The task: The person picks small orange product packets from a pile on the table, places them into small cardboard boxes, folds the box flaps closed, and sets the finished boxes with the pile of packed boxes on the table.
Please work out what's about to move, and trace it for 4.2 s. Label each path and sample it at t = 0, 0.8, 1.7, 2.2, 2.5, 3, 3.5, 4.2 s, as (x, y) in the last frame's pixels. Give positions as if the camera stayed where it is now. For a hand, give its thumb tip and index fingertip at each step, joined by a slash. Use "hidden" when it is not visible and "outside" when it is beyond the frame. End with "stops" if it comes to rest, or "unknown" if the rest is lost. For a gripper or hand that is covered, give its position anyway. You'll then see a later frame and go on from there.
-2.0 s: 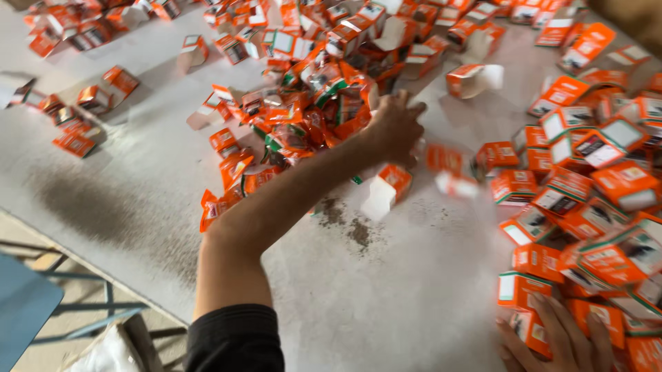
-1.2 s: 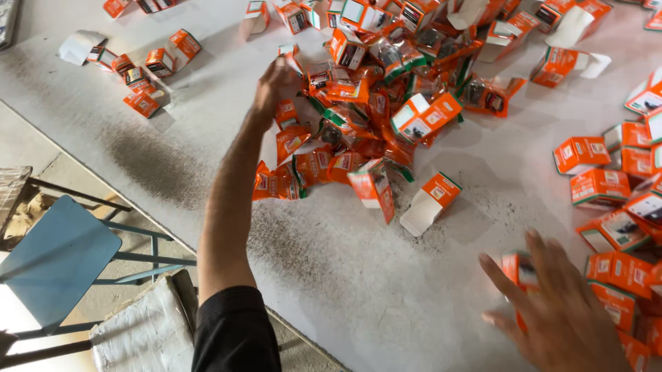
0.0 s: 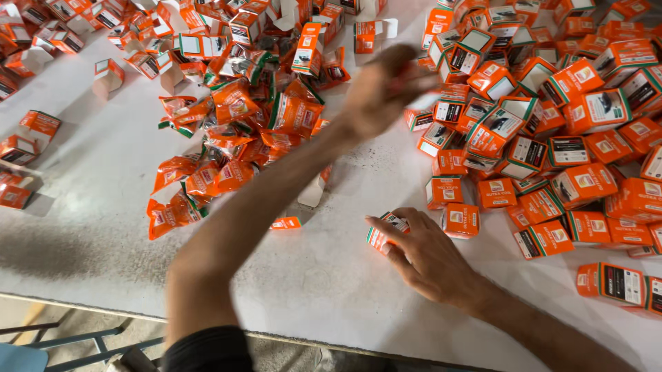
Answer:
small orange cardboard box: (387, 232) (384, 242) (384, 235) (400, 241) (384, 228) (384, 229) (381, 233) (375, 238)
small orange cardboard box: (414, 81) (364, 91) stops
orange product packet: hidden (275, 157) (283, 162) (386, 231) (382, 232) (381, 235) (379, 234) hidden
left hand: (425, 85)/(413, 58) (281, 230)/(275, 194) (286, 175)/(289, 161) (374, 256)/(389, 238) (382, 257)/(384, 237) (381, 239)/(377, 226) (376, 229)/(381, 221) (375, 234)/(377, 231)
right hand: (389, 251)/(371, 217) (385, 263)/(393, 227) (386, 258)/(388, 220) (387, 264)/(391, 228) (381, 263)/(391, 225) (382, 262)/(394, 222) (386, 262)/(397, 228) (388, 275)/(387, 238)

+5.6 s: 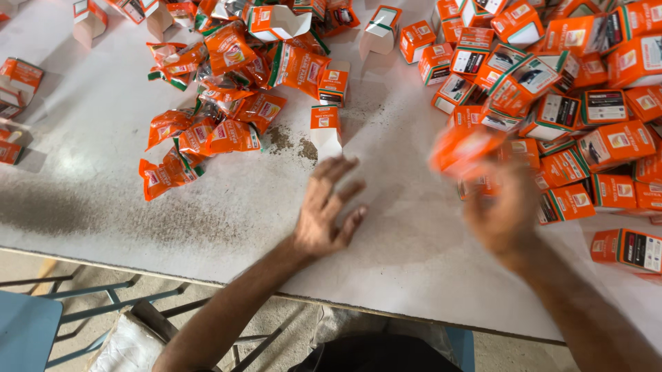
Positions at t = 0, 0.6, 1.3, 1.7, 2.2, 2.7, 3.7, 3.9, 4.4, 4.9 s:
small orange cardboard box: (326, 127) (399, 190) (414, 201) (392, 189) (391, 192) (390, 193) (396, 188) (538, 52) (580, 35) (580, 35)
small orange cardboard box: (333, 85) (333, 85) (333, 85) (333, 85) (333, 85) (333, 85) (333, 85) (333, 85) (395, 170) (390, 179)
orange product packet: (233, 136) (233, 136) (387, 207) (392, 192) (389, 194) hidden hidden hidden hidden hidden
orange product packet: (262, 110) (262, 110) (262, 110) (262, 110) (262, 110) (262, 110) (262, 110) (262, 110) (262, 110) (282, 118)
left hand: (366, 205)/(358, 177) (327, 177)/(339, 150) (374, 218)/(371, 201) (397, 212)/(394, 191) (392, 191)/(378, 173) (387, 193)/(390, 187) (378, 205)/(383, 182) (347, 122)/(353, 76) (318, 156)/(334, 120) (300, 134)/(283, 108)
right hand: (454, 180)/(467, 163) (396, 213)/(406, 173) (400, 223)/(409, 186) (398, 221)/(401, 182) (397, 219)/(414, 176) (401, 219)/(394, 190) (413, 208)/(411, 197) (465, 149)/(497, 116) (401, 197)/(413, 158) (398, 204)/(407, 166)

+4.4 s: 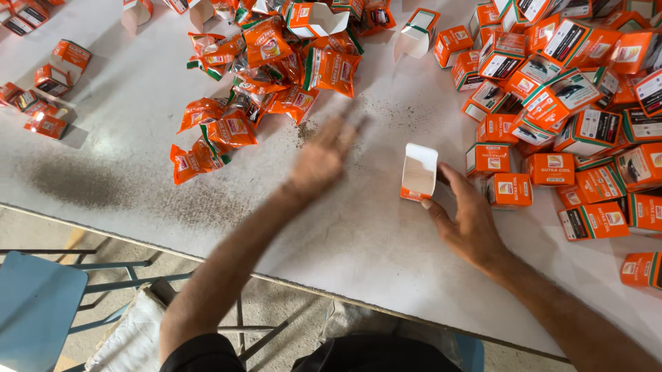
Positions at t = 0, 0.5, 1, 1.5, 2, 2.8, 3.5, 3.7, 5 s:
small orange cardboard box: (419, 174) (413, 183) (411, 186) (414, 185) (412, 182) (413, 180) (414, 188) (417, 190) (646, 60)
small orange cardboard box: (314, 20) (314, 20) (314, 20) (314, 20) (314, 20) (314, 20) (314, 20) (314, 20) (409, 120)
orange product packet: (293, 102) (310, 114) (376, 192) (416, 201) (415, 186) (411, 185) hidden hidden hidden
left hand: (343, 155)/(362, 120) (326, 131)/(311, 105) (370, 198)/(371, 180) (416, 210)/(417, 181) (410, 181)/(398, 159) (395, 168)/(406, 176) (405, 209)/(413, 186) (405, 206)/(408, 196) (376, 122)/(386, 85)
right hand: (422, 201)/(439, 164) (419, 208)/(432, 171) (418, 210)/(427, 174) (423, 211)/(427, 172) (419, 212)/(430, 172) (417, 208)/(416, 177) (414, 210)/(426, 182) (414, 211)/(423, 185) (416, 197)/(429, 152)

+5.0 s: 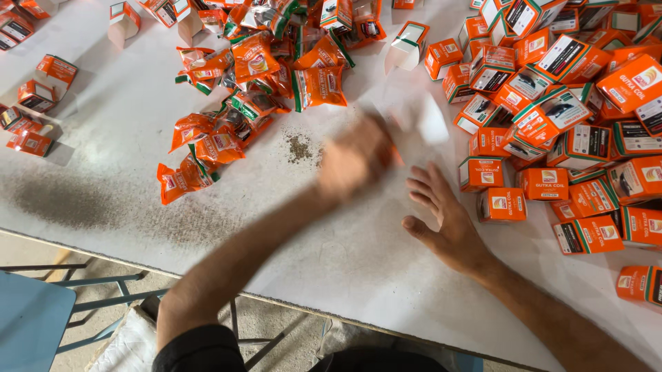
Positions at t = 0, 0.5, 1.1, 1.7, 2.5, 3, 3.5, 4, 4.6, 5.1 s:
small orange cardboard box: (398, 139) (410, 197) (422, 200) (413, 194) (409, 194) (415, 196) (413, 203) (416, 204) (509, 123) (584, 64)
small orange cardboard box: (336, 13) (336, 13) (336, 13) (336, 13) (336, 13) (336, 13) (336, 13) (336, 13) (336, 13) (370, 44)
orange product packet: (320, 87) (326, 96) (416, 206) (417, 200) (404, 197) hidden hidden hidden hidden hidden
left hand: (366, 140)/(374, 104) (341, 112)/(341, 78) (414, 217)/(411, 192) (421, 201)/(420, 191) (398, 203)/(406, 187) (405, 192)/(408, 178) (408, 218)/(411, 205) (411, 221)/(410, 208) (389, 200)/(387, 185) (363, 69)/(366, 33)
right hand: (407, 217)/(419, 170) (406, 218)/(418, 180) (417, 222)/(418, 186) (413, 221)/(420, 188) (409, 225)/(413, 186) (414, 218)/(420, 208) (414, 217)/(431, 199) (413, 220)/(426, 195) (493, 159)/(516, 130) (410, 219)/(412, 182)

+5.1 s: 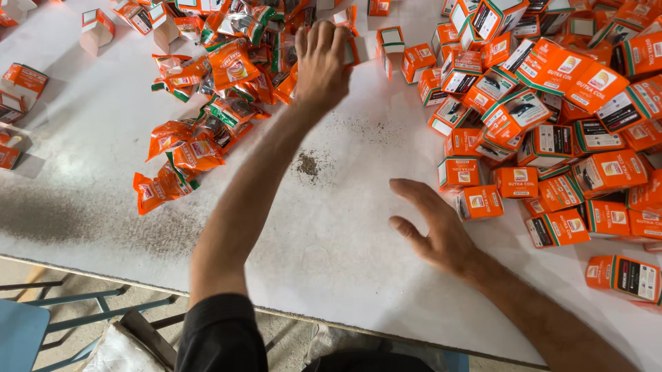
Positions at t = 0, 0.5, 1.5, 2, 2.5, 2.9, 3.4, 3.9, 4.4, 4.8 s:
small orange cardboard box: (348, 50) (399, 192) (392, 198) (392, 190) (388, 195) (389, 196) (390, 200) (428, 167) (595, 11) hidden
small orange cardboard box: (390, 48) (390, 48) (390, 48) (390, 48) (390, 48) (390, 48) (390, 48) (390, 48) (390, 48) (391, 125)
orange product packet: (292, 83) (298, 82) (394, 206) (391, 201) (387, 199) hidden hidden hidden hidden hidden
left hand: (343, 74)/(344, 39) (341, 107)/(330, 73) (389, 214)/(393, 189) (390, 196)/(375, 165) (383, 201)/(394, 185) (389, 193)/(394, 186) (390, 219)/(389, 205) (380, 222)/(378, 194) (394, 79)/(371, 59) (359, 108)/(369, 101)
right hand: (393, 221)/(395, 184) (395, 208)/(418, 161) (388, 228)/(396, 186) (386, 223)/(396, 188) (397, 223)/(396, 194) (391, 222)/(403, 196) (393, 220)/(409, 193) (444, 192)/(436, 180) (387, 245)/(369, 220) (389, 216)/(424, 179)

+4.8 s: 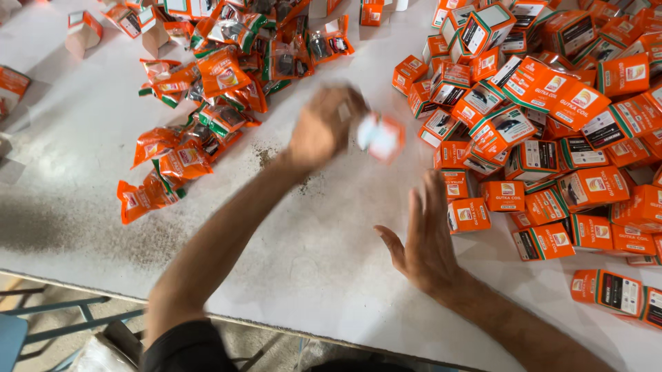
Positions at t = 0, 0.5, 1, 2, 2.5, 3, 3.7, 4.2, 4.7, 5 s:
small orange cardboard box: (381, 136) (372, 202) (381, 201) (377, 195) (377, 197) (379, 210) (383, 205) (516, 111) hidden hidden
small orange cardboard box: (374, 11) (374, 11) (374, 11) (374, 11) (374, 11) (374, 11) (374, 11) (374, 11) (373, 2) (369, 50)
orange product packet: (329, 42) (332, 42) (349, 187) (378, 200) hidden hidden hidden hidden hidden hidden
orange product packet: (289, 59) (285, 61) (306, 92) stops
left hand: (350, 119)/(360, 112) (346, 59)/(343, 16) (343, 186)/(333, 169) (375, 187)/(368, 181) (371, 191)/(377, 187) (377, 223)/(380, 208) (380, 225)/(378, 213) (317, 186)/(313, 168) (380, 27)/outside (389, 73)/(372, 45)
right hand: (378, 228)/(413, 193) (376, 231)/(393, 185) (393, 223)/(396, 187) (386, 221)/(393, 188) (385, 224)/(383, 199) (387, 225)/(393, 195) (386, 223)/(391, 216) (465, 171)/(484, 143) (375, 246)/(371, 211) (396, 210)/(421, 162)

